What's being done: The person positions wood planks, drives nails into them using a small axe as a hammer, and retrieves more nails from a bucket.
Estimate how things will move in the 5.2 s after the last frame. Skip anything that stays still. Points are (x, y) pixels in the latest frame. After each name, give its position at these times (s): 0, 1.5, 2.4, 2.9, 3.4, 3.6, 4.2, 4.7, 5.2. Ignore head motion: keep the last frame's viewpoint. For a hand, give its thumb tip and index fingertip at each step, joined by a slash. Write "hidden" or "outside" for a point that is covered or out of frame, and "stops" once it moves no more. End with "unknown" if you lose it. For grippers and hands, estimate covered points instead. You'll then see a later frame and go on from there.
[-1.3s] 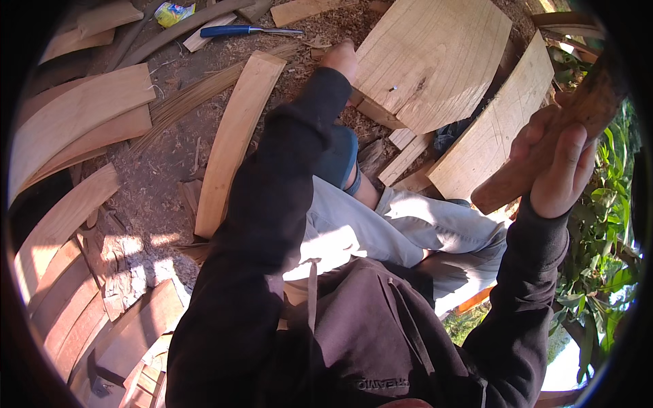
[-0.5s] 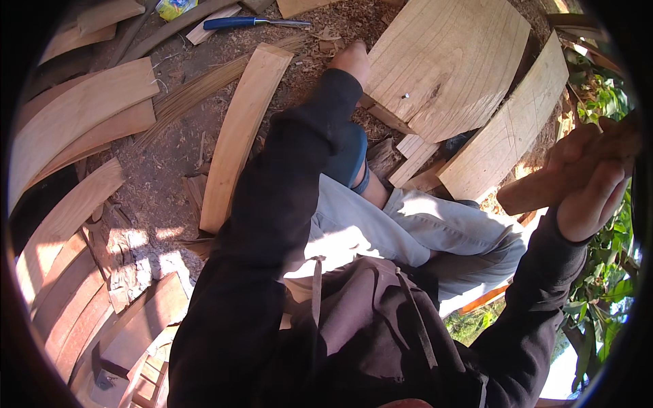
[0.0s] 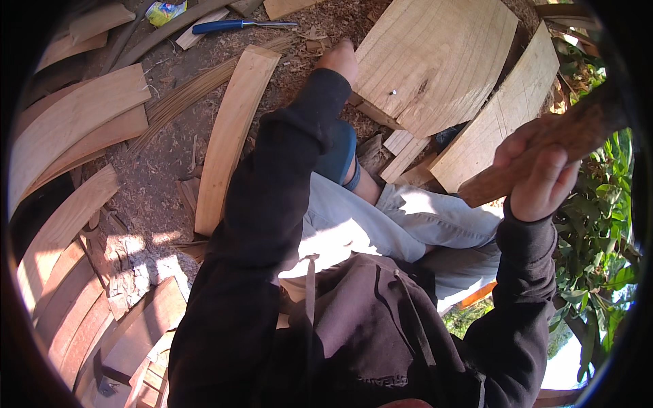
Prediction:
small axe with wooden handle: (576, 131) (505, 111) (434, 144) (527, 151) (500, 152) (496, 146) (497, 153) stops
wide wooden plank with attached blocks: (434, 59) (422, 66) (433, 58) (431, 47) (469, 21) outside outside (417, 7) outside
left hand: (345, 49)/(349, 54) (343, 52)/(342, 67) (337, 54)/(335, 67) (388, 44)/(385, 44) outside unknown
right hand: (560, 147)/(537, 114) (498, 138)/(498, 126) (440, 165)/(453, 157) (518, 145)/(520, 144) (487, 139)/(487, 136) (485, 132)/(482, 128) (482, 144)/(480, 139) (483, 148)/(488, 145) (481, 151)/(487, 147)

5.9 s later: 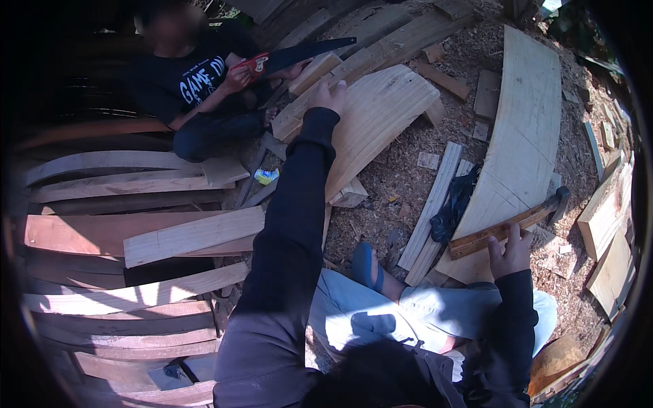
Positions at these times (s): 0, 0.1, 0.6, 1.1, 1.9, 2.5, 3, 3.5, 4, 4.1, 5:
wide wooden plank with attached blocks: (375, 124) (381, 115) (365, 127) (384, 121) (385, 134) (342, 142) (345, 139) (360, 134) (360, 139) (360, 144) (388, 152)
left hand: (341, 83)/(328, 81) (381, 104)/(356, 93) (290, 122)/(296, 124) (322, 122)/(325, 125) (332, 146)/(330, 151) (316, 133)/(330, 136) (316, 141)/(325, 140) (315, 139)/(328, 134) (319, 144)/(331, 139) (318, 147)/(331, 141) (328, 168)/(345, 159)
right hand: (495, 242)/(509, 226) (505, 242)/(518, 228) (501, 226)/(511, 210) (513, 222)/(527, 210) (416, 225)/(426, 208) (358, 208)/(374, 177) (354, 207)/(372, 173) (360, 200)/(379, 170) (365, 209)/(380, 180) (367, 212)/(382, 184) (363, 149)/(376, 116)

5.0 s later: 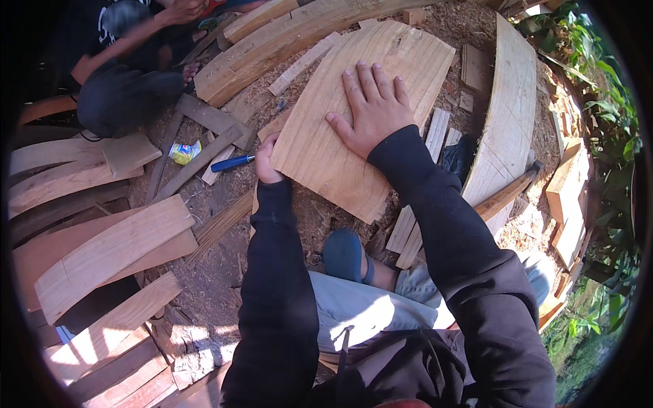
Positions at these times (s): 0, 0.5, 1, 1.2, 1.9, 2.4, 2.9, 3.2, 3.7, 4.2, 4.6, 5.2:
wide wooden plank with attached blocks: (359, 114) (368, 105) (350, 88) (326, 77) (429, 252) (426, 258) (391, 137) (383, 128) (381, 121) (378, 122) (373, 116) (370, 114)
left hand: (263, 141)/(283, 128) (287, 185)/(284, 178) (323, 98)/(337, 89) (257, 85)/(272, 81) (300, 123)/(309, 114) (306, 131)/(313, 133) (247, 135)/(255, 142) (315, 146)/(315, 147) (289, 161)/(311, 158) (285, 173)/(299, 152) (273, 168)/(294, 142) (295, 192)/(281, 181)
right hand: (332, 109)/(351, 68) (421, 205)/(431, 186) (445, 280)/(442, 270) (447, 289)/(442, 279) (449, 274)/(438, 247) (483, 275)/(460, 245) (366, 180)/(363, 151) (402, 152)/(394, 133) (418, 264)/(421, 241) (514, 319)/(512, 306) (523, 320)/(517, 305) (553, 322)/(554, 315)

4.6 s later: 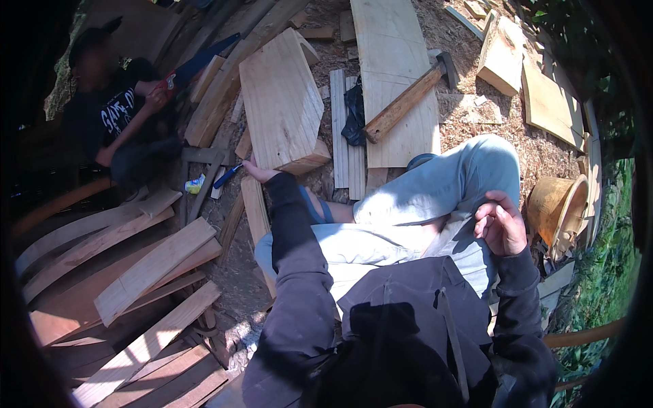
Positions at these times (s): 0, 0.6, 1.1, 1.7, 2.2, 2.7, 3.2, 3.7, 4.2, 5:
wide wooden plank with attached blocks: (283, 102) (282, 102) (282, 102) (282, 102) (282, 102) (282, 102) (282, 102) (284, 104) (286, 104) (316, 57)
metal nail: hidden hidden hidden hidden hidden (377, 188) (334, 190) (360, 167) (340, 186) hidden
left hand: (240, 163)/(253, 144) (252, 170)/(245, 168) (417, 189)/(420, 181) (416, 185)/(416, 176) (422, 177)/(422, 169) (389, 193)/(387, 174) (325, 198)/(331, 183) (246, 165)/(263, 154) (252, 170)/(270, 152) (311, 116)/(289, 107)
right hand: (502, 206)/(489, 193) (589, 219)/(588, 212) (536, 204)/(537, 201) (540, 198)/(541, 193) (572, 206)/(572, 201) (391, 194)/(386, 168) (345, 192)/(344, 181) (361, 173)/(358, 166) (349, 181)/(342, 181) (364, 132)/(368, 110)

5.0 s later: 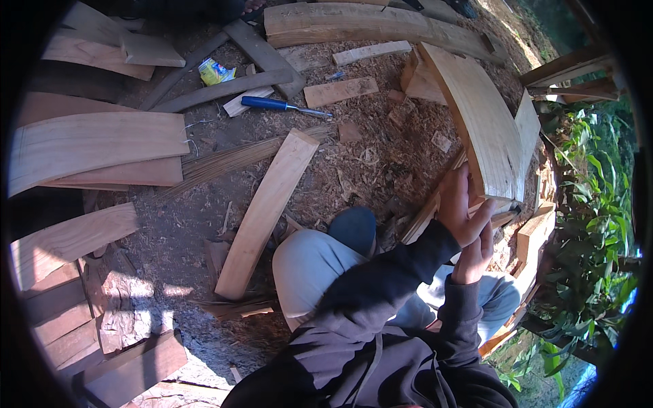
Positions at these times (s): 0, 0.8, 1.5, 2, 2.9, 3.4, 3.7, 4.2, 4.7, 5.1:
wide wooden plank with attached blocks: (477, 122) (450, 117) (431, 123) (455, 99) (423, 118) (427, 116) (464, 127) (432, 138) (439, 146) (431, 133)
metal nail: hidden hidden hidden hidden hidden hidden hidden hidden (444, 173) (399, 175)
left hand: (488, 199)/(471, 161) (433, 167)/(417, 137) (374, 95)/(393, 111) (432, 59)/(456, 77) (396, 109)/(384, 114) (402, 91)/(391, 97) (434, 97)/(423, 99) (409, 118)/(405, 116) (372, 175)/(351, 146) (377, 205)/(378, 163)
right hand: (476, 230)/(482, 212) (486, 159)/(467, 153) (498, 193)/(491, 183) (519, 196)/(509, 182) (498, 203)/(495, 188) (468, 134)/(463, 138) (498, 142)/(483, 137) (461, 163)/(451, 161) (440, 182)/(437, 167) (411, 169)/(404, 168)

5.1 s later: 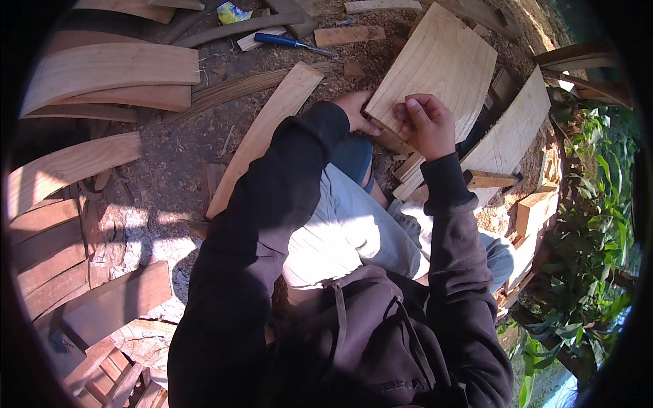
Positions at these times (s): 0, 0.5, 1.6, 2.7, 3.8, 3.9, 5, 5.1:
small axe with wooden handle: (493, 180) (493, 180) (493, 180) (493, 180) (493, 180) (493, 180) (507, 190) (478, 178)
wide wooden plank with attached blocks: (437, 76) (442, 88) (447, 91) stops
metal nail: (402, 106) (461, 177) (405, 120) (374, 95) (377, 101) (376, 103) (385, 96) (384, 97)
left hand: (379, 137)/(385, 101) (380, 133)/(386, 81) (399, 129)/(403, 119) (381, 98)/(375, 95) (378, 100)/(376, 93) (377, 101)/(376, 95) (385, 105)/(379, 96) (384, 105)/(380, 96)
right hand: (414, 101)/(408, 100) (463, 179)/(457, 175) (410, 123)/(414, 122) (450, 195)/(447, 187) (451, 195)/(449, 187) (459, 195)/(457, 189) (501, 209)/(495, 186) (469, 211)/(466, 190)

